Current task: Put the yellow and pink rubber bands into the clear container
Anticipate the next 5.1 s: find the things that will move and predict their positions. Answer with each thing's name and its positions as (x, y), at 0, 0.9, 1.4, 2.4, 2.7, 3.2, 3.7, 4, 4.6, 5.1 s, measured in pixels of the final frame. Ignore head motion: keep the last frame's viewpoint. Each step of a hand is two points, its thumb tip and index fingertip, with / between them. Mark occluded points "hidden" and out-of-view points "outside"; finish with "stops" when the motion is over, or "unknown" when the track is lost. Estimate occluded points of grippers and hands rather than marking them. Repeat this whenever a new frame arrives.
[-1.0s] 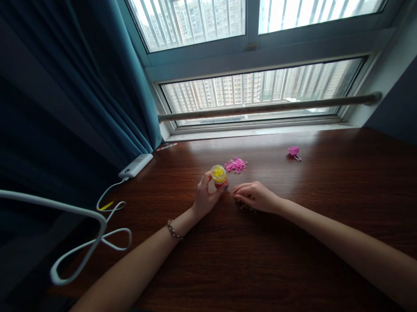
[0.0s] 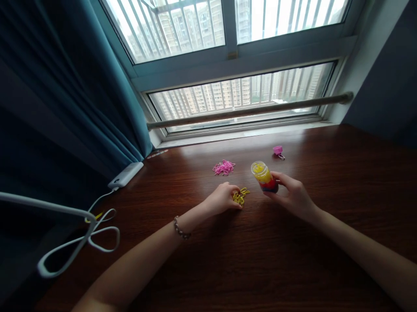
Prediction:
clear plastic container: (265, 177) (258, 193) (257, 193) (257, 192) (257, 192) (258, 192) (258, 199) (256, 196) (254, 195) (243, 183)
left hand: (242, 209)/(241, 194) (240, 189)/(238, 187) (239, 186)/(241, 188) (237, 185)/(240, 183) (236, 185)/(237, 180) (230, 190)/(230, 176) (240, 193)/(248, 174) (233, 184)/(239, 165) (236, 184)/(234, 166) (246, 191)/(246, 179)
right hand: (267, 192)/(267, 175) (268, 204)/(257, 187) (265, 206)/(256, 188) (264, 205)/(256, 188) (263, 206)/(256, 188) (263, 207)/(257, 189) (264, 210)/(255, 193) (263, 210)/(255, 191) (262, 210)/(255, 190) (256, 199)/(249, 184)

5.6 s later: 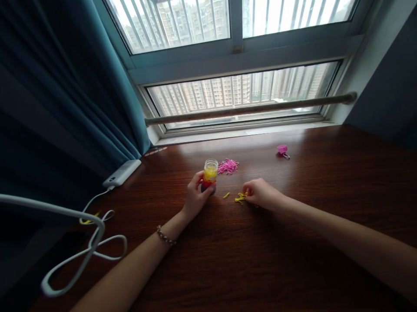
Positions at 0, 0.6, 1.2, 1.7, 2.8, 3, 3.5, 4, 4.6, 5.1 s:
clear plastic container: (210, 177) (207, 174) (209, 174) (212, 176) (226, 186) (227, 188) (226, 186) (225, 185) (227, 195) (224, 189)
yellow rubber bands: (241, 198) (238, 199) (246, 205) (240, 204) (239, 181) (240, 182) (233, 178) (234, 178) hidden hidden
left hand: (215, 185)/(209, 174) (213, 181)/(207, 172) (213, 182)/(207, 172) (215, 185)/(209, 174) (223, 192)/(223, 179) (226, 196)/(225, 181) (226, 196)/(223, 182) (225, 195)/(221, 183) (227, 200)/(226, 186) (226, 197)/(222, 185)
right hand: (247, 199)/(244, 197) (231, 191)/(226, 192) (246, 203)/(247, 200) (244, 206)/(240, 205) (241, 183)/(240, 180) (242, 180)/(240, 179) (241, 176)/(237, 173) (241, 172)/(237, 171) (234, 196)/(227, 170) (236, 187)/(232, 165)

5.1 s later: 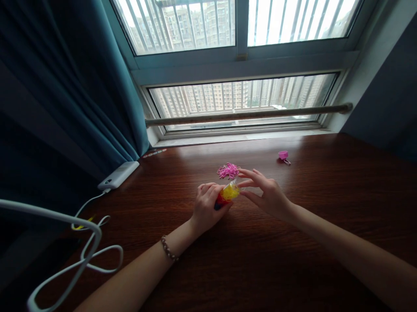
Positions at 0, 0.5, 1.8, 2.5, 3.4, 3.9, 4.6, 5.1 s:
clear plastic container: (227, 194) (236, 198) (282, 160) (282, 162) (282, 162) (282, 162) (272, 180) (265, 196)
pink rubber bands: (228, 171) (228, 171) (228, 171) (224, 173) (239, 207) (242, 207) (248, 208) (253, 213)
left hand: (230, 202)/(226, 190) (235, 207)/(232, 190) (231, 201)/(232, 189) (225, 166)/(226, 168) (233, 193)/(240, 194) (227, 222)/(229, 195) (237, 207)/(234, 210) (243, 190)/(243, 191)
right hand: (242, 193)/(238, 171) (233, 207)/(232, 188) (275, 160)/(287, 151) (224, 171)/(222, 169) (244, 199)/(238, 202) (278, 163)/(301, 149) (267, 192)/(267, 175) (266, 206)/(262, 189)

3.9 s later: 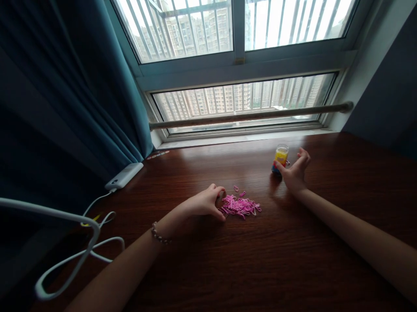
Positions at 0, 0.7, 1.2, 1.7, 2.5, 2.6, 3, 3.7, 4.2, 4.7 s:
clear plastic container: (280, 161) (267, 178) (261, 194) (261, 198) (262, 198) (262, 198) (262, 198) (264, 193) (264, 201) (262, 199)
left hand: (225, 219)/(228, 195) (234, 206)/(231, 209) (239, 188)/(239, 189) (244, 191)/(244, 191) (243, 190)/(243, 186) (243, 190)/(244, 188) (244, 190)/(244, 191) (239, 188)/(243, 174) (250, 199)/(255, 180) (235, 181)/(241, 171)
right hand: (275, 163)/(298, 149) (262, 189)/(263, 173) (262, 204)/(258, 187) (260, 210)/(255, 192) (260, 209)/(255, 193) (260, 209)/(255, 192) (260, 209)/(255, 193) (262, 202)/(259, 187) (260, 212)/(254, 196) (261, 209)/(256, 193)

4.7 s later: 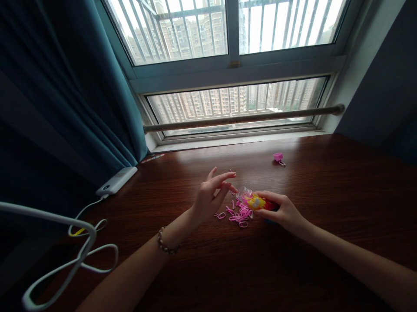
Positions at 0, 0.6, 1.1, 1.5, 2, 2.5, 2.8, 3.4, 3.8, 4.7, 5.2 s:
clear plastic container: (259, 203) (213, 175) (205, 181) (204, 181) (206, 182) (215, 191) (216, 192) (220, 196) (221, 197) stops
pink rubber bands: (240, 213) (240, 213) (240, 213) (240, 213) (239, 223) (239, 214) (238, 213) (236, 194) (232, 194) (232, 195) (236, 201)
left hand: (231, 185)/(237, 175) (213, 172)/(214, 166) (208, 186)/(204, 174) (209, 187)/(205, 176) (210, 188)/(206, 176) (215, 196)/(216, 182) (215, 197)/(217, 184) (223, 204)/(224, 190) (224, 204)/(224, 189) (225, 205)/(224, 190) (226, 207)/(226, 193)
right hand: (257, 213)/(252, 196) (238, 176)/(232, 176) (227, 193)/(221, 196) (225, 180)/(224, 181) (227, 218)/(227, 220) (241, 224)/(234, 206) (239, 214)/(237, 215) (236, 194)/(239, 190) (236, 194)/(237, 192) (237, 193)/(237, 193) (226, 219)/(222, 208)

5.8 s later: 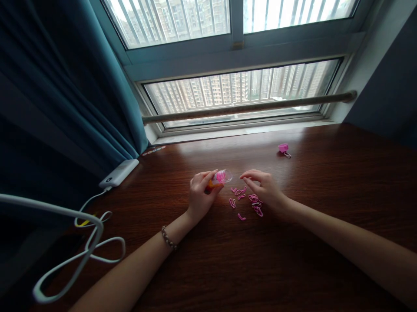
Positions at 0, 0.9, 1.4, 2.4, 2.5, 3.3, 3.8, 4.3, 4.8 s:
clear plastic container: (219, 179) (220, 179) (221, 180) (223, 182) (226, 185) (227, 186) (228, 187) (226, 185) (211, 179)
pink rubber bands: (248, 200) (256, 205) (247, 207) (248, 182) (247, 182) (236, 185) (236, 185) (249, 200) (240, 204)
right hand: (243, 181)/(237, 179) (265, 210)/(257, 200) (248, 205)/(246, 205) (245, 188)/(241, 186) (245, 185)/(242, 182) (241, 185)/(237, 184) (240, 185)/(237, 189) (244, 178)/(242, 180) (238, 211)/(238, 206)

